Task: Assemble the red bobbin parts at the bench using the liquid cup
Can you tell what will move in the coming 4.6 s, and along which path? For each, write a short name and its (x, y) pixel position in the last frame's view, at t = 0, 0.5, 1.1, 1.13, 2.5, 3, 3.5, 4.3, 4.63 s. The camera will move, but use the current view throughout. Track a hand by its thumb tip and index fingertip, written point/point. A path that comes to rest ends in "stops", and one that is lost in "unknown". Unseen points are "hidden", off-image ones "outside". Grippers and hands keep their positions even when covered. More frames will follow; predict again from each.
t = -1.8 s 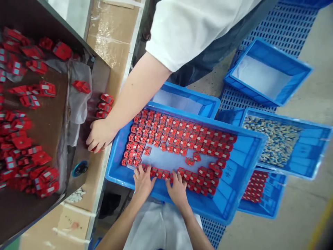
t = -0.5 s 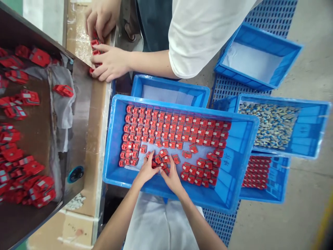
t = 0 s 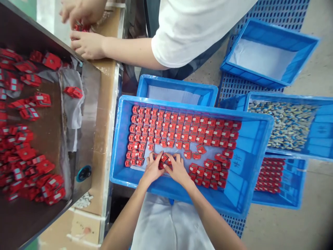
bunch of red bobbin parts: (164, 162) (165, 166) (159, 166) (160, 166) (163, 170) (154, 164) (11, 92) hidden hidden
left hand: (164, 170)/(161, 152) (162, 165)/(159, 154) (159, 158)/(160, 160) (159, 158)/(161, 160) (163, 161)/(164, 163) (146, 154)/(151, 153) outside (184, 150)/(188, 138) (193, 164)/(191, 150)
right hand: (166, 165)/(167, 154) (170, 170)/(171, 158) (165, 164)/(162, 159) (166, 163)/(163, 157) (163, 178)/(164, 163) (155, 165)/(155, 155) outside (202, 142)/(205, 133) (214, 168)/(216, 159)

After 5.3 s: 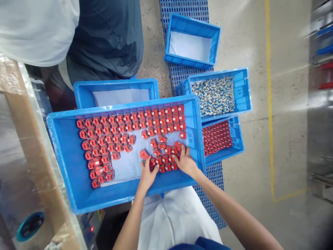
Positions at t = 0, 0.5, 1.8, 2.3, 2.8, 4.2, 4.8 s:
bunch of red bobbin parts: (165, 162) (157, 165) (160, 168) (158, 169) (159, 170) hidden hidden
left hand: (156, 166)/(151, 157) (143, 165)/(140, 160) (153, 165)/(152, 161) (151, 163)/(151, 160) (153, 162)/(154, 163) outside (145, 140)/(142, 128)
right hand: (175, 155)/(182, 146) (175, 158)/(174, 152) (171, 160)/(167, 160) (168, 161)/(162, 161) (163, 161)/(157, 161) outside (152, 133)/(153, 124)

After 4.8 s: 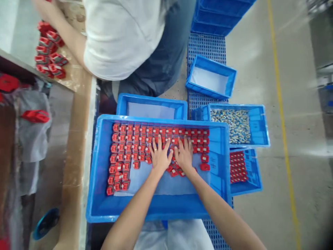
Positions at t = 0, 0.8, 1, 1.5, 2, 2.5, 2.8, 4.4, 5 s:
bunch of red bobbin parts: (171, 146) (173, 181) (172, 184) (171, 185) (168, 186) (167, 188) (168, 190) stops
left hand: (170, 153)/(169, 140) (156, 175)/(154, 165) (156, 177)/(153, 168) (150, 186)/(145, 174) (153, 181)/(146, 172) (154, 183)/(149, 175) (152, 180)/(149, 176) unknown
right hand: (177, 148)/(178, 139) (188, 171)/(185, 163) (187, 176)/(184, 169) (199, 187)/(198, 182) (191, 189)/(185, 181) (181, 184)/(173, 179) (180, 184)/(170, 179) (170, 200)/(165, 183) (169, 204)/(169, 180)

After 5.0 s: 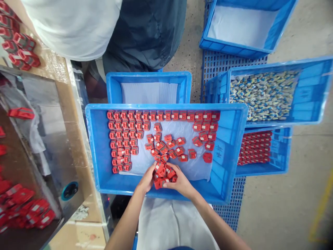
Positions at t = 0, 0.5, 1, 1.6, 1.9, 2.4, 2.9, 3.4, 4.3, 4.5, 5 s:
bunch of red bobbin parts: (164, 175) (138, 167) outside hidden hidden hidden hidden hidden hidden hidden hidden
bunch of red bobbin parts: hidden hidden hidden (159, 145) (165, 159) (169, 168) (168, 169) (168, 169) (171, 172) (172, 173) (174, 176)
left hand: (157, 161)/(164, 165) (116, 161)/(135, 155) outside (159, 141)/(157, 127) (162, 156)/(162, 145) (152, 168)/(149, 157) (152, 167)/(153, 159) (153, 168)/(153, 159) (160, 168)/(160, 157) (163, 168)/(163, 158) (164, 168)/(167, 160)
right hand: (163, 185)/(166, 164) (139, 174)/(138, 155) outside (163, 140)/(162, 126) (168, 162)/(165, 150) (185, 171)/(187, 160) (183, 167)/(182, 156) (185, 169)/(183, 163) (179, 171)/(177, 168) (180, 171)/(177, 167) (179, 170)/(173, 168)

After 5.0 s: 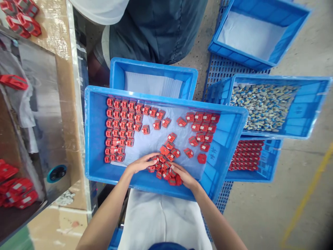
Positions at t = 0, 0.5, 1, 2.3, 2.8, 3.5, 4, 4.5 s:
bunch of red bobbin parts: (166, 171) (167, 173) (169, 173) (95, 147) outside hidden hidden hidden
small handful of red bobbin parts: hidden hidden hidden hidden hidden hidden (148, 116) (148, 132)
small handful of red bobbin parts: hidden hidden hidden hidden hidden hidden (170, 120) (169, 132)
left hand: (158, 161)/(161, 155) (158, 160)/(160, 157) (163, 164)/(162, 157) (81, 143)/(91, 131) outside outside (155, 126)/(156, 107) (155, 141)/(154, 124)
right hand: (172, 165)/(166, 163) (171, 163)/(165, 162) (171, 163)/(167, 162) (86, 149)/(93, 126) outside (178, 147)/(181, 135) (162, 128)/(162, 111) (161, 139)/(158, 123)

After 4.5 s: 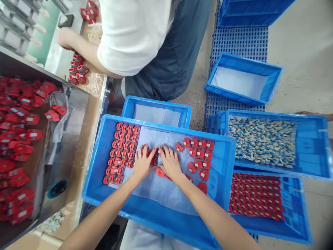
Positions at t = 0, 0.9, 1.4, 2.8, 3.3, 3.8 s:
small handful of red bobbin parts: (148, 156) (145, 158) (152, 160) hidden (15, 154) hidden
small handful of red bobbin parts: (168, 157) (175, 159) (177, 164) (19, 111) hidden hidden
left hand: (155, 166)/(154, 148) (159, 165)/(155, 151) (162, 165)/(161, 156) unknown
right hand: (160, 164)/(158, 147) (165, 160)/(167, 149) (171, 163)/(172, 156) (5, 119)/(11, 108) (128, 143)/(129, 136) (171, 184)/(174, 171)

